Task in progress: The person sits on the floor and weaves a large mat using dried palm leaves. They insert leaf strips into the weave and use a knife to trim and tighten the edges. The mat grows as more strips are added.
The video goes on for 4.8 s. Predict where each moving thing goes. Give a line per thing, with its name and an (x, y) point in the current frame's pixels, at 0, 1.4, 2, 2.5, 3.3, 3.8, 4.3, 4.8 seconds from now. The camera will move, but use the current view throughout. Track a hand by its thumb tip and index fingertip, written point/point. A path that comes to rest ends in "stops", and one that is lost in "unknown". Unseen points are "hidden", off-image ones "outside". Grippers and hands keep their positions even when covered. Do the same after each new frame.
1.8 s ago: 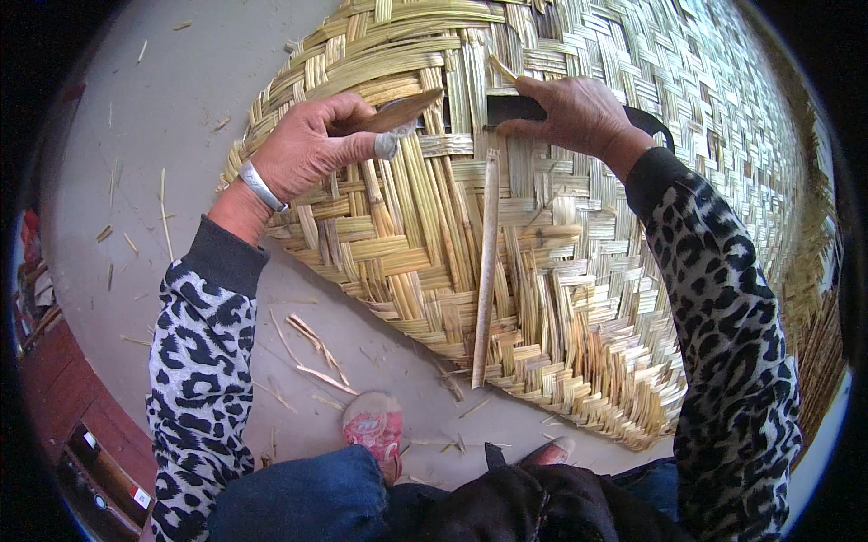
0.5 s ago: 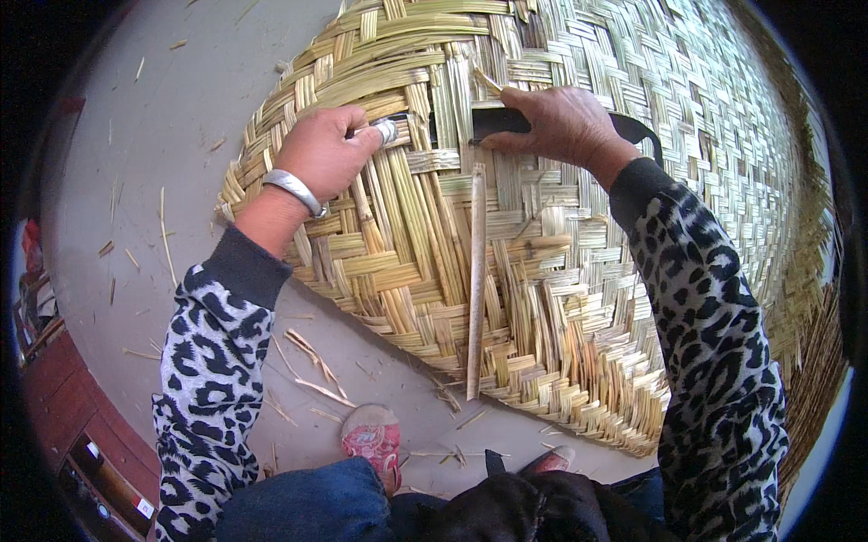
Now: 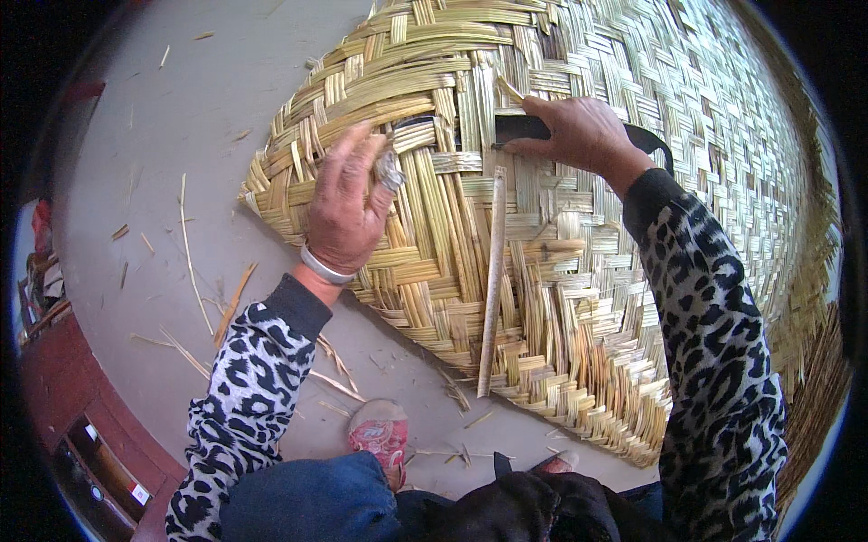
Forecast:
dark curved metal weaving knife: (549, 130) (467, 116) (666, 320) (742, 427) (653, 475) (603, 505) (593, 516) outside
long flat dried leaf strip: (492, 282) (492, 282) (483, 285) (433, 250) (706, 373) (659, 439) (690, 455) (669, 454)
left hand: (387, 176)/(381, 134) (386, 187)/(384, 150) (499, 320)/(484, 294) (427, 264)/(419, 256) (664, 389)/(682, 350) (642, 451)/(648, 445) (691, 458)/(690, 455) (675, 455)/(673, 450)
right hand: (513, 147)/(534, 117) (512, 206)/(473, 147) (654, 362)/(685, 302) (722, 453)/(757, 416) (635, 479)/(649, 476) (596, 504)/(594, 507) (589, 512)/(581, 514) outside

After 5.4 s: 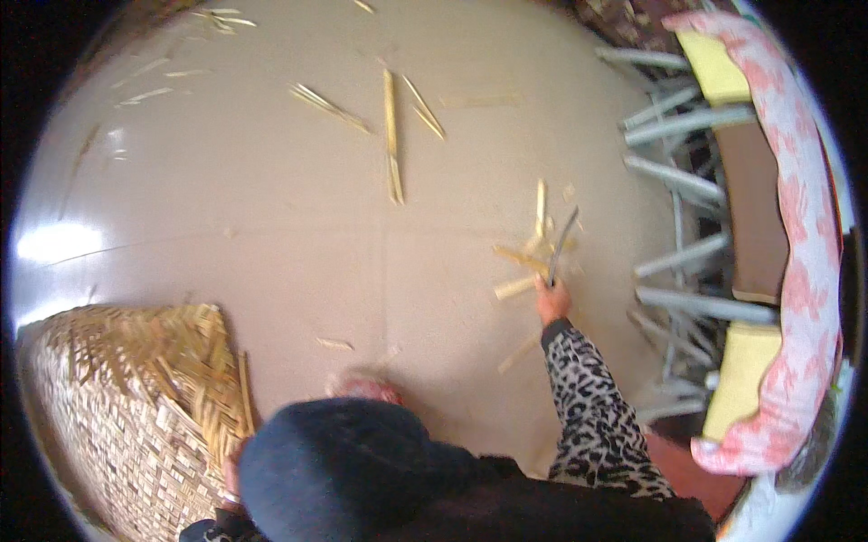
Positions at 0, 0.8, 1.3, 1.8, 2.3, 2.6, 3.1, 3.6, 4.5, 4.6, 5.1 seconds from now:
dark curved metal weaving knife: (557, 257) (393, 166) (106, 322) (136, 349) (142, 331) (144, 326) (146, 329) (143, 343) (160, 352) stops
long flat dried leaf strip: (247, 413) (218, 359) (165, 346) (159, 372) (200, 468) (205, 465) (208, 465) (212, 471) (224, 439) (227, 435) (235, 459)
left hand: (262, 452)/(259, 446) (253, 440)/(257, 441) (212, 379)/(217, 382) (206, 433)/(210, 432) (221, 463)/(226, 461) (225, 458)/(230, 456) (230, 457)/(233, 455) (228, 466)/(235, 465) (220, 389)/(223, 389) (223, 393)/(225, 391) (214, 398)/(216, 396)
right hand: (535, 278)/(550, 284) (391, 208)/(407, 200) (133, 327)/(112, 314) (153, 333)/(136, 339) (160, 333)/(130, 331) (166, 328)/(131, 324) (167, 329)/(132, 328) (175, 343)/(135, 350) (172, 340)/(151, 367) (172, 338)/(153, 366) (173, 339)/(154, 360)

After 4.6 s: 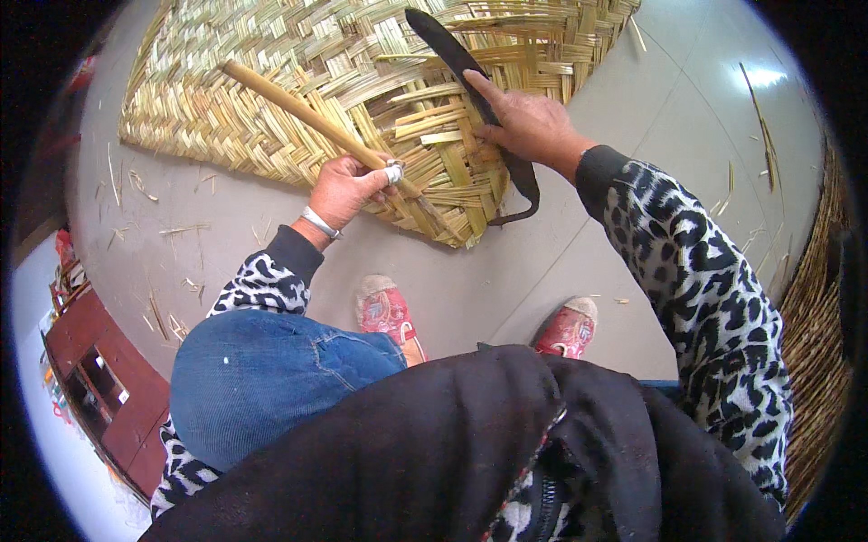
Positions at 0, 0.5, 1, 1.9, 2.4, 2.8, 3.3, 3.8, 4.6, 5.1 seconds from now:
dark curved metal weaving knife: (484, 108) (489, 99) (492, 103) (493, 103) (505, 95) (488, 103) (432, 145) (451, 110) (407, 105) (475, 153)
long flat dried leaf strip: (342, 141) (310, 138) (339, 204) (393, 115) (393, 109) (391, 97) (399, 113) (399, 112) (428, 164) (424, 138)
left hand: (391, 172)/(392, 162) (390, 158)/(392, 150) (405, 186)/(407, 171) (399, 104)/(395, 111) (406, 115)/(399, 123) (375, 54)/(373, 57) (379, 57)/(373, 60) (376, 56)/(371, 55) (460, 138)/(450, 131) (419, 134)/(411, 126)
right hand: (486, 127)/(473, 73) (485, 122)/(480, 74) (483, 119)/(478, 73) (496, 119)/(485, 75) (523, 116)/(502, 78) (515, 128)/(487, 92) (446, 173)/(435, 128) (482, 131)/(454, 102) (457, 143)/(432, 116) (478, 181)/(466, 137)

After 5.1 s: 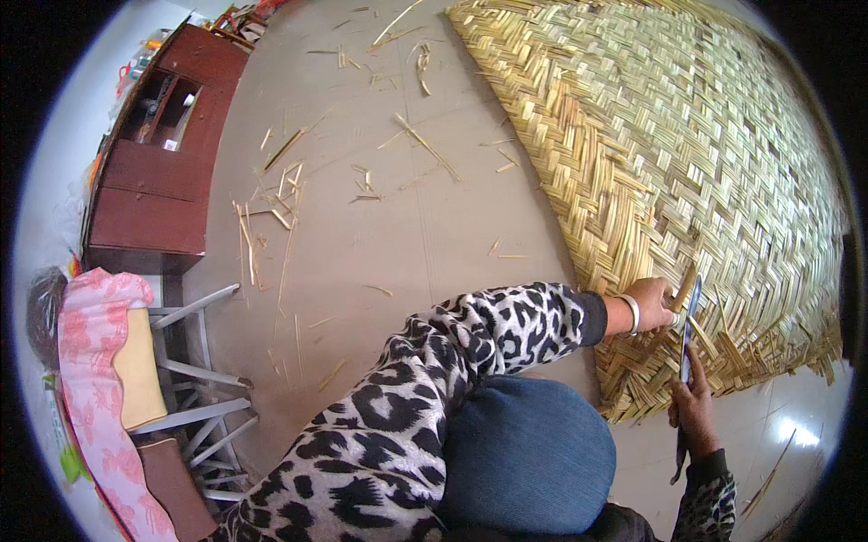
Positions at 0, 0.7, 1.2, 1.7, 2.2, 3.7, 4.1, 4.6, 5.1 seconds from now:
dark curved metal weaving knife: (685, 363) (659, 370) (652, 363) (657, 353) (673, 423) (672, 424) (681, 417) (684, 427) (666, 406)
long flat dried leaf strip: (667, 322) (648, 323) (646, 345) (640, 342) (631, 351) (634, 358) stops
left hand: (669, 318)/(665, 305) (648, 295)/(645, 302) (649, 321)/(646, 332) (656, 312)/(641, 315) (647, 321)/(633, 304) (619, 345)/(652, 331) (623, 347)/(650, 334) (606, 346)/(636, 331) (607, 350)/(629, 334)
right hand: (675, 380)/(686, 349) (651, 389)/(657, 359) (643, 373)/(655, 343) (648, 361)/(660, 333) (667, 455)/(676, 418) (671, 450)/(677, 416) (679, 448)/(685, 411) (684, 458)/(692, 419) (667, 438)/(669, 399)

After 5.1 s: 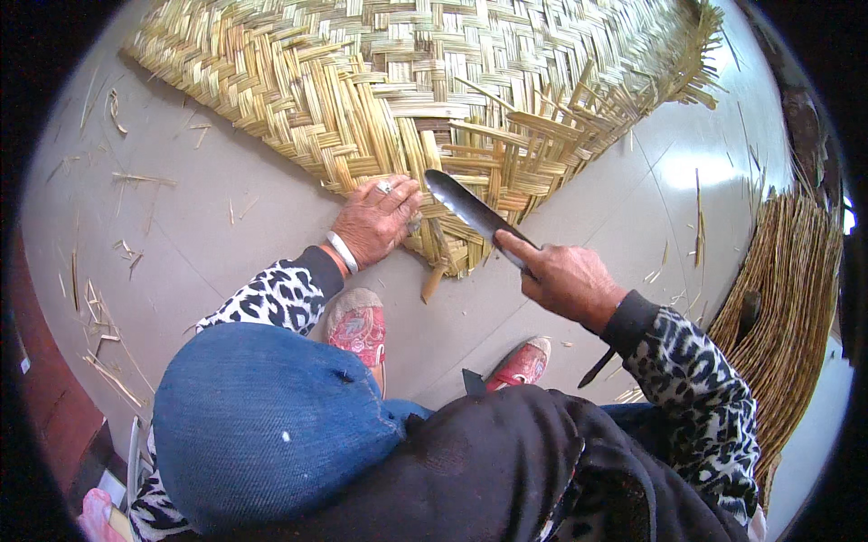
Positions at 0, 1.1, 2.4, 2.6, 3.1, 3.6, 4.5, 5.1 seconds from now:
dark curved metal weaving knife: (507, 241) (521, 159) (639, 59) (635, 63) (635, 62) (632, 71) (737, 53) (680, 42)
left hand: (408, 224)/(419, 196) (420, 235)/(430, 216) (595, 135)/(600, 99) (591, 137)/(595, 103) (587, 131)/(584, 103) (605, 78)/(602, 51) (594, 88)/(596, 57) (591, 97)/(587, 67)
right hand: (532, 274)/(507, 233) (564, 200)/(524, 140) (639, 63)/(645, 47) (632, 69)/(637, 54) (631, 76)/(637, 54) (631, 89)/(636, 64) (729, 55)/(738, 49) (681, 54)/(681, 39)

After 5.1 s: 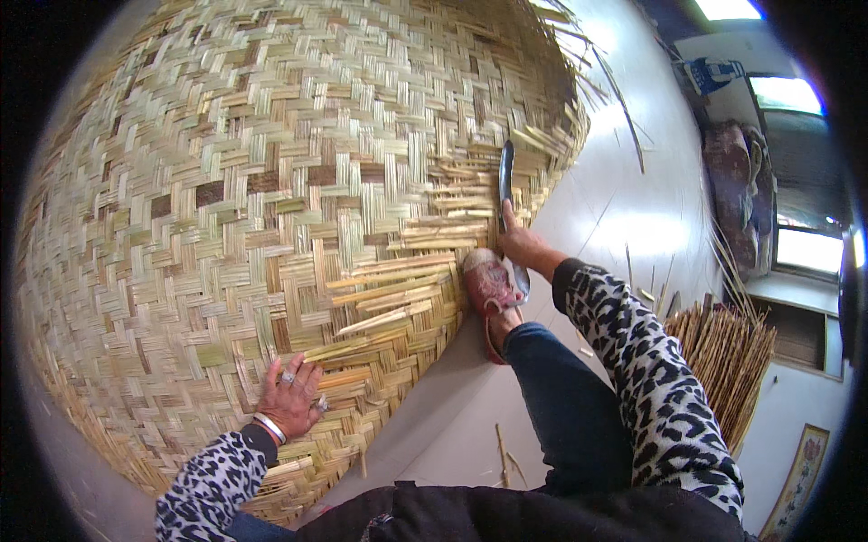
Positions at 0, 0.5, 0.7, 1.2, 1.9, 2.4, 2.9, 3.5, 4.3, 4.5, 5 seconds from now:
dark curved metal weaving knife: (506, 214) (431, 187) (246, 240) (307, 420) (314, 398) (310, 394) (306, 397) (307, 396) (304, 398) (304, 398) (279, 458)
left hand: (319, 410)/(314, 370) (334, 398)/(331, 361) (332, 392)/(325, 356) (327, 511)/(293, 497) (283, 483)/(255, 492) (263, 491)/(240, 504) (257, 497)/(237, 512) (245, 506)/(230, 518) (215, 493)/(217, 488) (222, 492)/(228, 493) (212, 490)/(224, 491)
right hand: (501, 240)/(513, 202) (438, 212)/(422, 173) (258, 258)/(227, 235) (349, 406)/(298, 416) (340, 388)/(311, 402) (338, 387)/(306, 397) (338, 390)/(303, 400) (340, 386)/(302, 399) (339, 389)/(298, 402) (340, 389)/(299, 400) (314, 452)/(274, 458)

